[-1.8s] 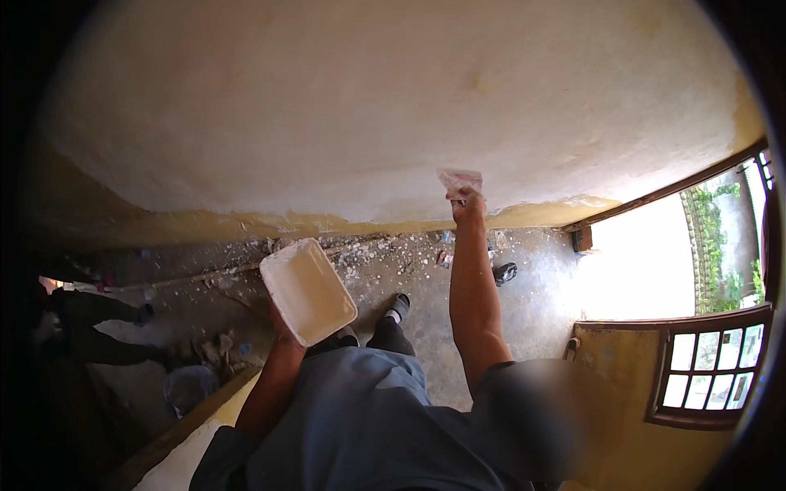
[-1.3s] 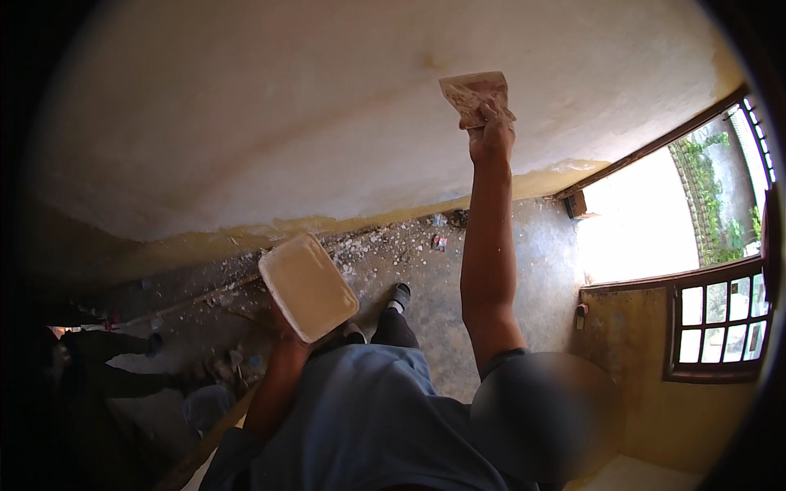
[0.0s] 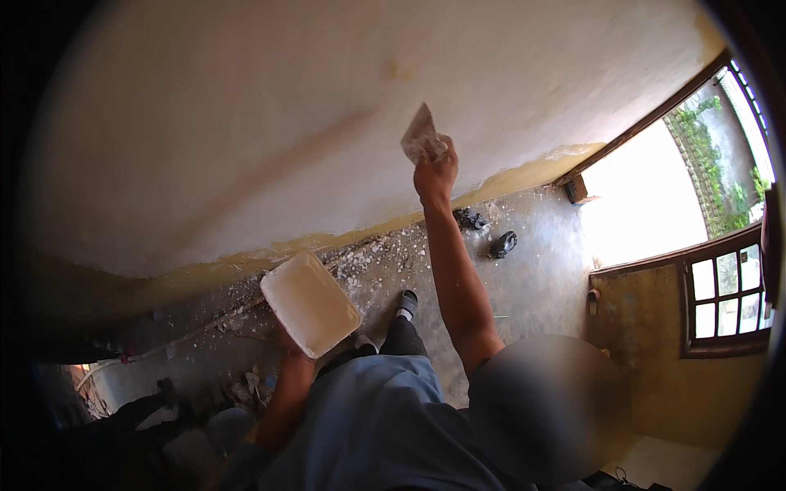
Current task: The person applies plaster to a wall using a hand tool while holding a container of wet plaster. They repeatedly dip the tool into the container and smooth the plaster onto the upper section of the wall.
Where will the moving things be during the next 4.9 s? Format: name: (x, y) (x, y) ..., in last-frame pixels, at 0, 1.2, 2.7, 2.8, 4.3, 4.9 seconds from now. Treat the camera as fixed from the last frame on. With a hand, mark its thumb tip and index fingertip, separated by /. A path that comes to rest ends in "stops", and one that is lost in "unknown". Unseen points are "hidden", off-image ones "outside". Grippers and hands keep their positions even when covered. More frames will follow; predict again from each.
rectangular plastic plaster tub: (311, 304) (356, 279) (410, 241) (413, 238) (382, 266) (376, 278)
flat reddish plaster scraper: (421, 134) (451, 98) (411, 219) (412, 218) (453, 161) (498, 64)
left hand: (273, 304)/(293, 280) (321, 276)/(340, 250) (367, 231)/(398, 204) (370, 228)/(400, 202) (341, 269)/(360, 240) (337, 283)/(355, 253)
right hand: (422, 150)/(431, 134) (452, 120)/(451, 105) (426, 219)/(418, 186) (424, 224)/(417, 191) (460, 160)/(458, 157) (506, 63)/(504, 64)

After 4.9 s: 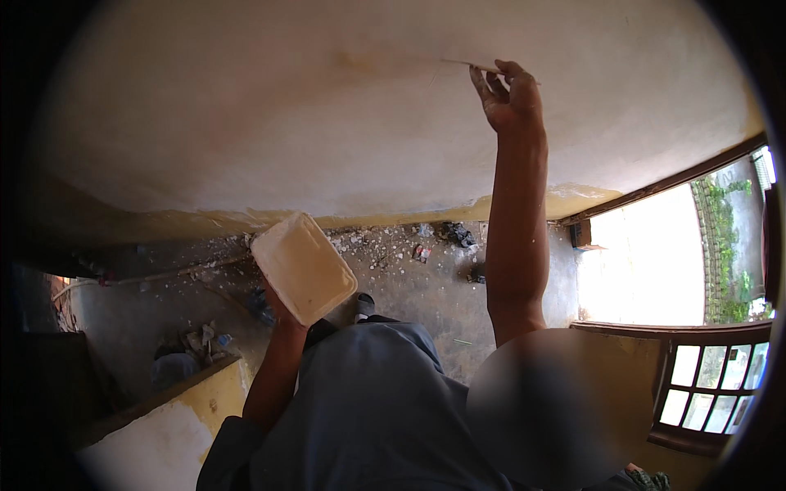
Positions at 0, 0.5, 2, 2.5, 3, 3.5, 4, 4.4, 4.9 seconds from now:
flat reddish plaster scraper: (489, 69) (461, 159) (466, 55) (532, 125) (536, 142) (536, 75) (462, 94) (481, 116) (433, 74)
left hand: (266, 263)/(291, 238) (271, 261)/(297, 239) (266, 273)/(293, 246) (271, 269)/(296, 245) (275, 265)/(300, 246) (282, 262)/(306, 244) stops
right hand: (497, 68)/(497, 70) (462, 161)/(461, 160) (471, 53)/(472, 54) (517, 138)/(525, 130) (534, 148)/(538, 145) (527, 85)/(535, 85) (455, 118)/(453, 93) (472, 133)/(477, 114) (432, 94)/(436, 79)

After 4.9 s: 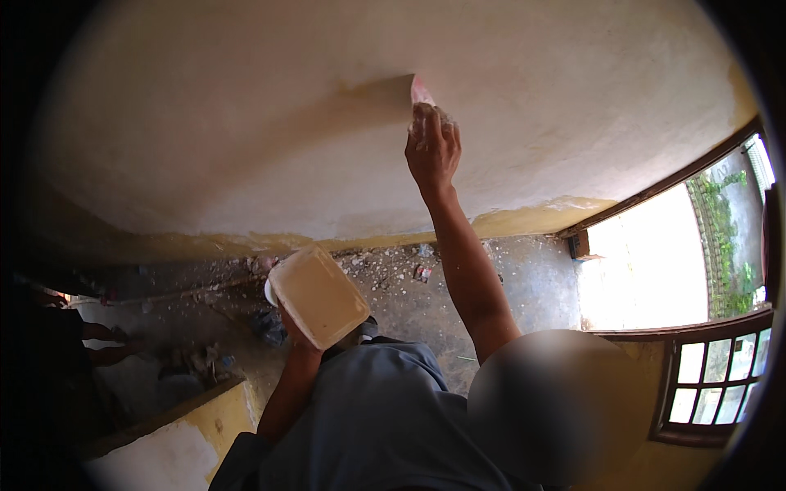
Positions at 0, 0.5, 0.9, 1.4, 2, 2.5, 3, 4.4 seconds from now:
rectangular plastic plaster tub: (318, 297) (313, 295) (321, 291) (331, 279) (349, 261) (349, 258) (339, 254) (259, 279)
flat reddish plaster scraper: (424, 101) (549, 95) (567, 91) (566, 95) (349, 240) (344, 244) (389, 222) (405, 20)
left hand: (280, 289)/(307, 266) (275, 290)/(300, 269) (286, 285)/(310, 267) (294, 270)/(322, 250) (308, 245)/(345, 226) (309, 244)/(342, 224) (306, 231)/(339, 214) (233, 262)/(259, 245)
right hand: (424, 120)/(427, 105) (541, 103)/(549, 100) (539, 110)/(549, 94) (556, 102)/(569, 98) (358, 246)/(362, 217) (344, 251)/(350, 217) (387, 220)/(386, 205) outside

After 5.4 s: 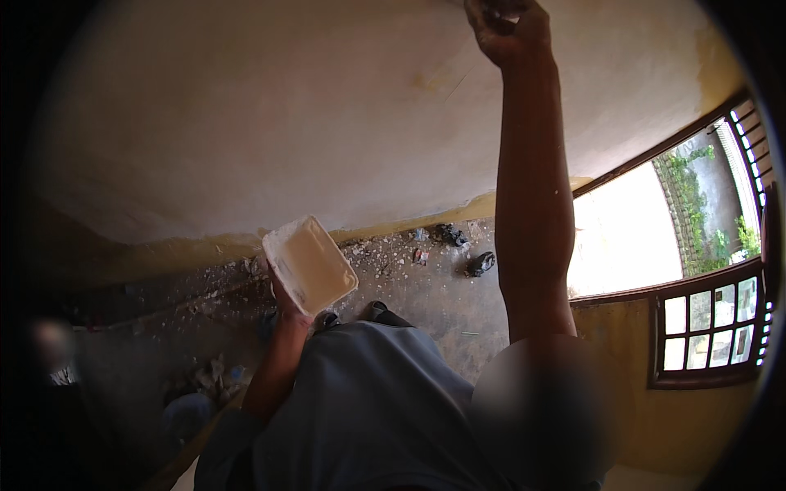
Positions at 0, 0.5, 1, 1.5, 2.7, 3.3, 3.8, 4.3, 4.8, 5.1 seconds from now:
flat reddish plaster scraper: (494, 6) (450, 152) (485, 61) (513, 39) (393, 34) (443, 51) outside (424, 60) outside (419, 92)
left hand: (276, 257)/(301, 237) (268, 261)/(294, 238) (267, 257)/(294, 237) (274, 257)/(298, 237) (269, 260)/(294, 237) (260, 255)/(284, 231) (261, 264)/(286, 243) (267, 256)/(293, 236) (273, 256)/(298, 237) (276, 257)/(303, 240)
right hand: outside (459, 147)/(455, 147) (506, 60)/(496, 62) (495, 54)/(507, 43) (395, 53)/(397, 33) (445, 75)/(438, 52) (446, 1)/outside (433, 74)/(417, 52) (383, 9)/outside (409, 127)/(402, 102)

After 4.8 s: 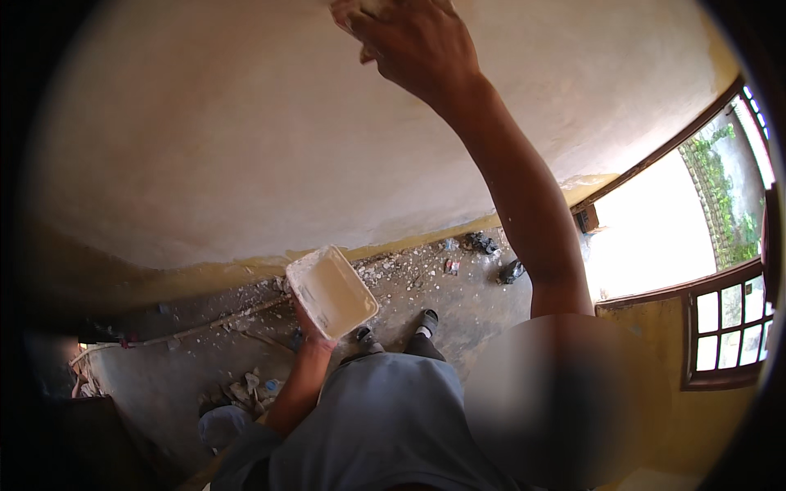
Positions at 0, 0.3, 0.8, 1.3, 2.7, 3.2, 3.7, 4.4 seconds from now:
rectangular plastic plaster tub: (332, 292) (333, 295) (339, 291) (354, 283) (397, 255) (410, 249) (389, 250) (391, 245)
flat reddish plaster scraper: (359, 12) (427, 109) (539, 56) (555, 69) (527, 76) (575, 123) (390, 129) (384, 231)
left hand: (297, 281)/(321, 261) (300, 282)/(326, 264) (306, 280)/(330, 262) (318, 274)/(343, 253) (361, 250)/(382, 228) (377, 238)/(400, 218) (352, 242)/(376, 224) (349, 230)/(385, 213)
right hand: (367, 34)/(363, 14) (422, 146)/(410, 122) (526, 80)/(531, 53) (552, 71)/(562, 67) (513, 99)/(519, 81) (577, 125)/(581, 118) (399, 142)/(392, 124) (389, 238)/(394, 209)

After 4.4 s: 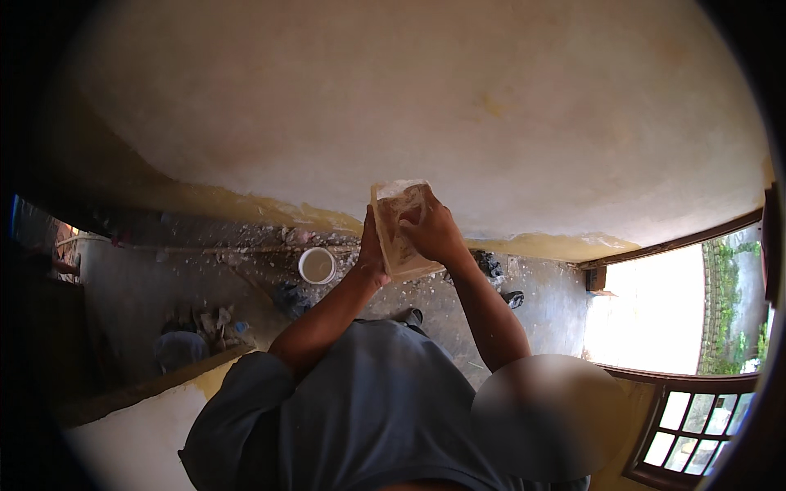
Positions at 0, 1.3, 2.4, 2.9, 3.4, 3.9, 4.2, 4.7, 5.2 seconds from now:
rectangular plastic plaster tub: (405, 231) (394, 214) (301, 245) (299, 248) (296, 249) (304, 254) (300, 254) (315, 251) (310, 252)
flat reddish plaster scraper: (404, 215) (458, 207) hidden (461, 100) (428, 32) (440, 128) (437, 150) (502, 110) (596, 60)
left hand: (371, 203)/(410, 199) (358, 185)/(402, 181) (264, 229)/(294, 212) (266, 234)/(293, 215) (265, 236)/(290, 218) (270, 240)/(297, 222) (270, 240)/(296, 223) (284, 232)/(312, 219) (279, 234)/(307, 220)
right hand: (407, 223)/(421, 198) (464, 205)/(466, 195) outside (482, 104)/(478, 91) (465, 27)/(453, 26) (449, 137)/(444, 133) (450, 151)/(446, 149) outside (579, 75)/(595, 71)

